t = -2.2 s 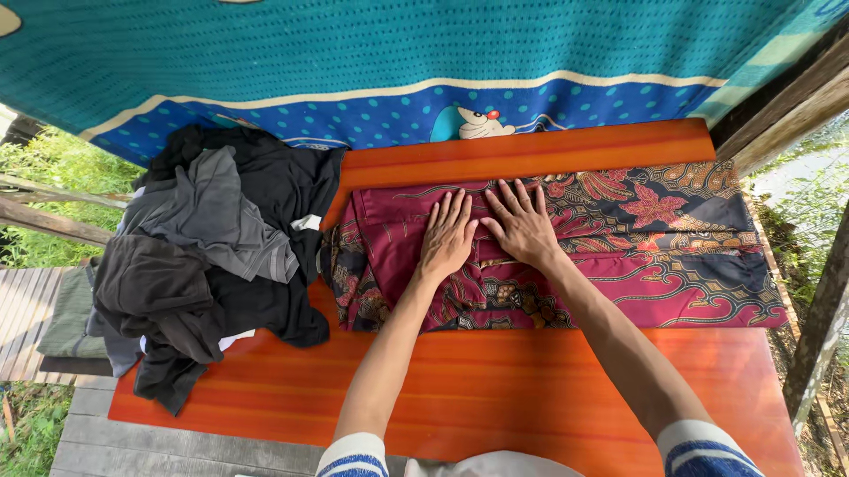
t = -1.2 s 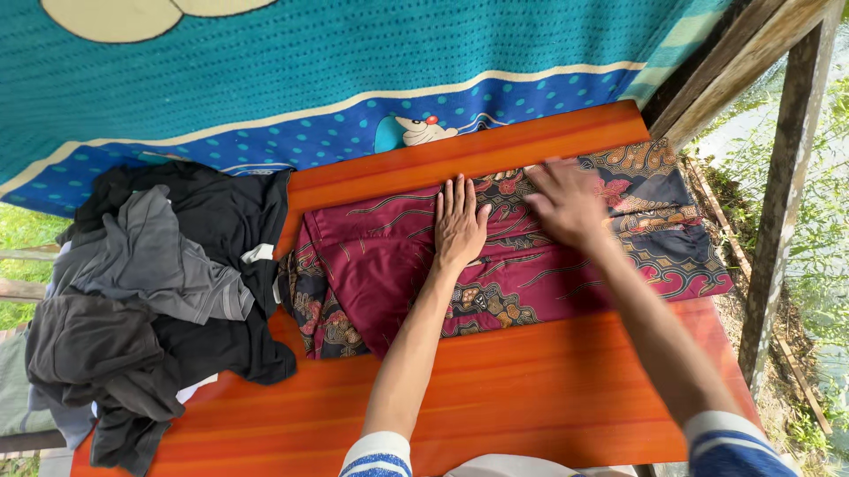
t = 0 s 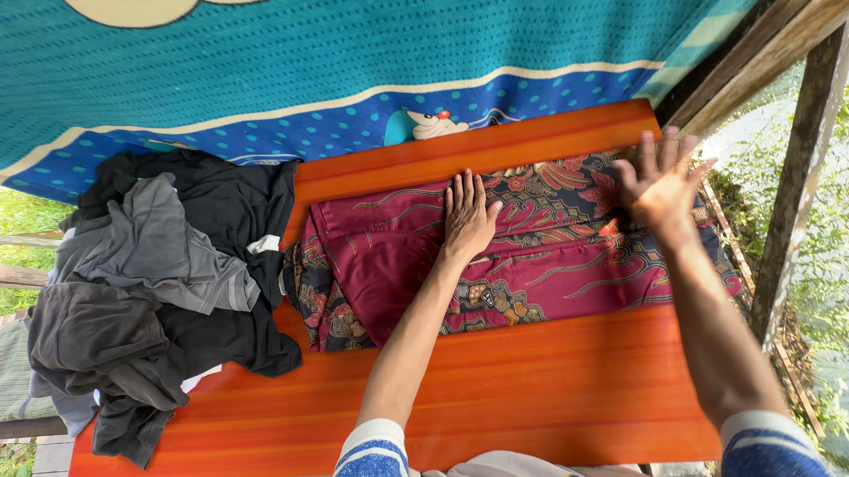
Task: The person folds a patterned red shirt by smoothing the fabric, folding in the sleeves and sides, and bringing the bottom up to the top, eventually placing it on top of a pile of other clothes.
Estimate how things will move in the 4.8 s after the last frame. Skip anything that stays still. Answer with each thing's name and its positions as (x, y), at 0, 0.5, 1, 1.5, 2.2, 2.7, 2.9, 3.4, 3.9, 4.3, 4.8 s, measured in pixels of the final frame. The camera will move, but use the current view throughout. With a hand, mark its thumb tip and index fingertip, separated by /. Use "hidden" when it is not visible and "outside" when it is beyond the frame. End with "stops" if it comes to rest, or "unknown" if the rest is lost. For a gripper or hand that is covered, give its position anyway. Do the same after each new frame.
left hand: (495, 199)/(474, 171) (406, 219)/(407, 188) (346, 201)/(312, 185) (409, 228)/(382, 200) (393, 233)/(358, 207) (366, 261)/(334, 237) (362, 262)/(329, 241) (352, 279)/(330, 267) (347, 276)/(325, 250) (334, 263)/(322, 255) (358, 282)/(326, 261)
right hand: (616, 167)/(642, 132) (412, 223)/(413, 190) (403, 230)/(416, 193) (405, 230)/(415, 191) (402, 230)/(414, 190) (400, 231)/(414, 192) (405, 228)/(415, 194) (430, 251)/(435, 235) (434, 246)/(435, 232) (436, 246)/(437, 231) (437, 284)/(435, 243)

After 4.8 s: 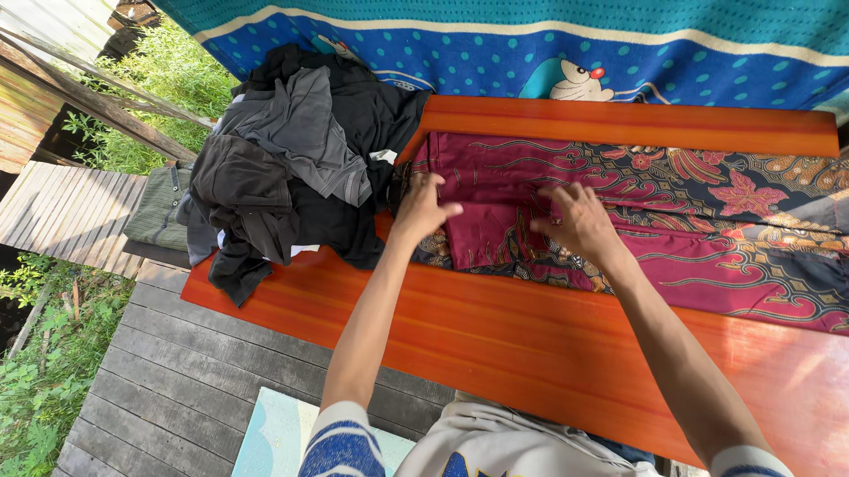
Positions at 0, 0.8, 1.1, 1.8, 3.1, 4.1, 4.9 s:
red patterned batik shirt: (621, 223) (618, 218) (620, 217) (621, 206) (624, 185) stops
left hand: (458, 206)/(435, 178) (461, 239)/(465, 197) (438, 179)/(434, 176) (457, 165)/(445, 145) (448, 124)/(455, 119) (448, 192)/(458, 172) (451, 171)/(442, 169)
right hand: (534, 228)/(545, 190) (533, 184)/(528, 174) (543, 175)/(531, 154) (608, 175)/(618, 151) (555, 157)/(545, 143) (534, 189)/(533, 188) (539, 225)/(523, 209)

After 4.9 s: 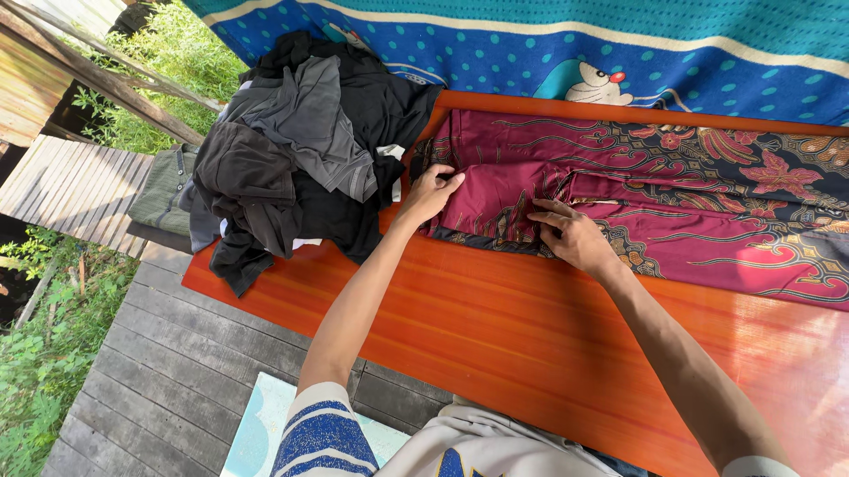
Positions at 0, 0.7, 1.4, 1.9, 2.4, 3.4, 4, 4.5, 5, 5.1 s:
left hand: (458, 173)/(449, 169) (448, 184)/(443, 181) (441, 135)/(441, 113) (453, 121)/(456, 111) (463, 135)/(455, 126) (451, 161)/(449, 149) (501, 152)/(490, 133) (513, 156)/(495, 126) (545, 172)/(531, 138) (545, 170)/(533, 136)
right hand: (547, 233)/(530, 216) (548, 238)/(534, 222) (542, 203)/(541, 184) (545, 212)/(544, 195) (544, 210)/(538, 195) (493, 233)/(505, 183) (484, 231)/(495, 179) (558, 188)/(573, 147) (674, 192)/(705, 163) (673, 192)/(705, 162)

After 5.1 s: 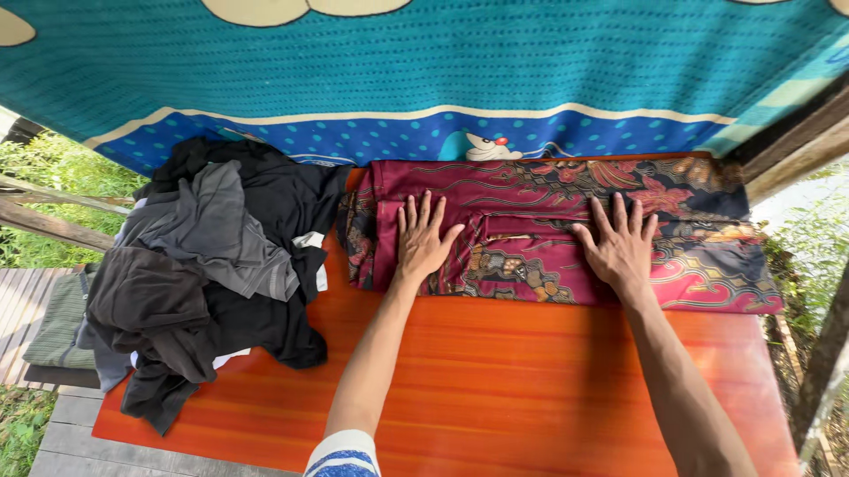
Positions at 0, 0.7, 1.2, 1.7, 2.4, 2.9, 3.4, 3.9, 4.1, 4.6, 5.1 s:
red patterned batik shirt: (550, 232) (535, 233) (521, 237) (523, 235) (522, 238) (477, 230) (475, 234) (478, 245) (478, 248) (483, 252) (483, 237)
left hand: (459, 225)/(442, 194) (486, 229)/(467, 198) (693, 201)/(703, 197) (723, 191)/(731, 187) (705, 167)/(713, 170) (510, 170)/(523, 149) (489, 189)/(499, 154) (503, 215)/(493, 189) (512, 211)/(503, 191) (528, 204)/(517, 189) (540, 190)/(514, 148)
right hand: (576, 227)/(596, 195) (641, 239)/(672, 213) (720, 291)/(750, 288) (731, 293)/(755, 293) (739, 294)/(755, 282) (492, 286)/(499, 261) (594, 298)/(609, 261) (595, 337)/(594, 325) (607, 338)/(606, 313) (602, 199)/(597, 187) (638, 206)/(637, 180)

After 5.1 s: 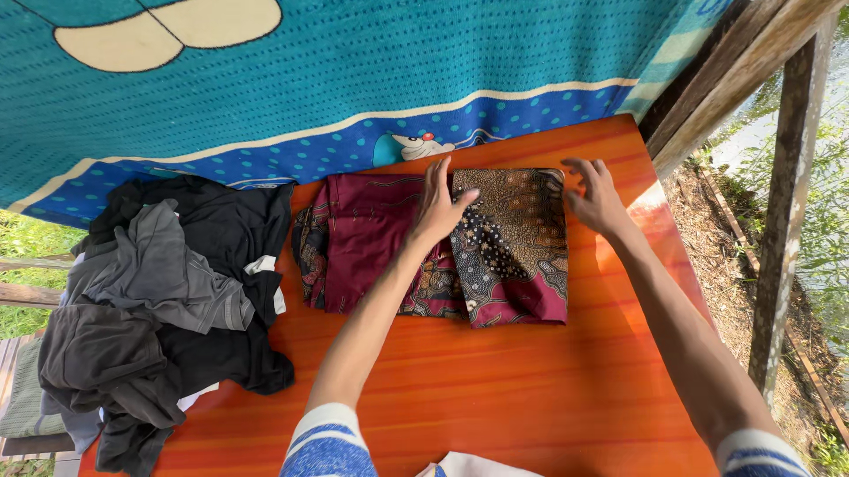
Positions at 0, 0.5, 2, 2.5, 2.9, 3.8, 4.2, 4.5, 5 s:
left hand: (478, 190)/(444, 154) (483, 312)/(488, 297) (516, 212)/(514, 197) (573, 180)/(559, 180) (576, 195)/(577, 181) (488, 187)/(459, 158) (515, 236)/(494, 204) (515, 237)/(495, 205) (522, 282)/(516, 248)
right hand: (574, 188)/(568, 163) (554, 320)/(562, 273) (534, 259)/(555, 224) (514, 285)/(540, 243) (517, 286)/(544, 246) (521, 305)/(540, 263) (527, 210)/(543, 181) (527, 196)/(541, 165) (519, 268)/(533, 232)

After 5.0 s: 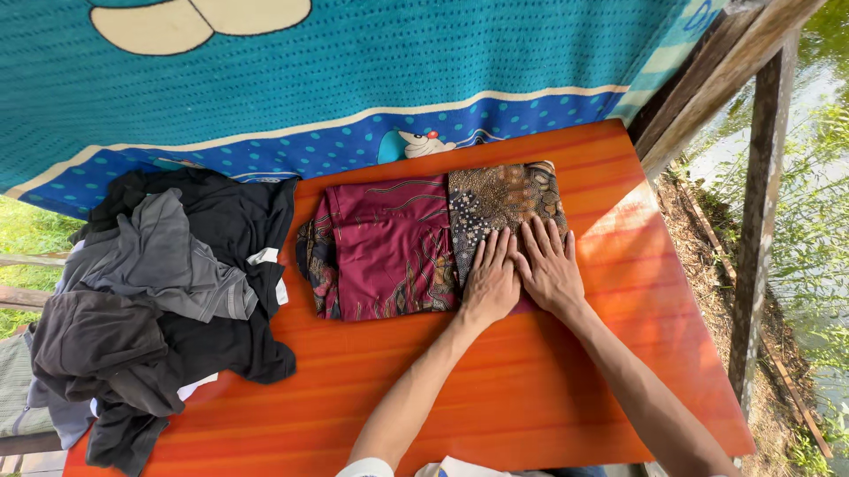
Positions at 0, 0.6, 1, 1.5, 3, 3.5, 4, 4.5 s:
red patterned batik shirt: (435, 244) (435, 244) (435, 244) (436, 235) (433, 238) (457, 250) (470, 254) (470, 254)
left hand: (517, 269)/(510, 236) (499, 262)/(477, 232) (478, 268)/(482, 245) (448, 289)/(449, 278) (460, 294)/(462, 272) (534, 272)/(512, 235) (503, 212)/(487, 186) (522, 207)/(512, 175)
right hand: (513, 255)/(527, 220) (558, 251)/(593, 224) (537, 276)/(532, 246) (486, 298)/(484, 287) (506, 264)/(514, 228) (538, 278)/(545, 241) (515, 267)/(526, 233) (512, 269)/(526, 233)

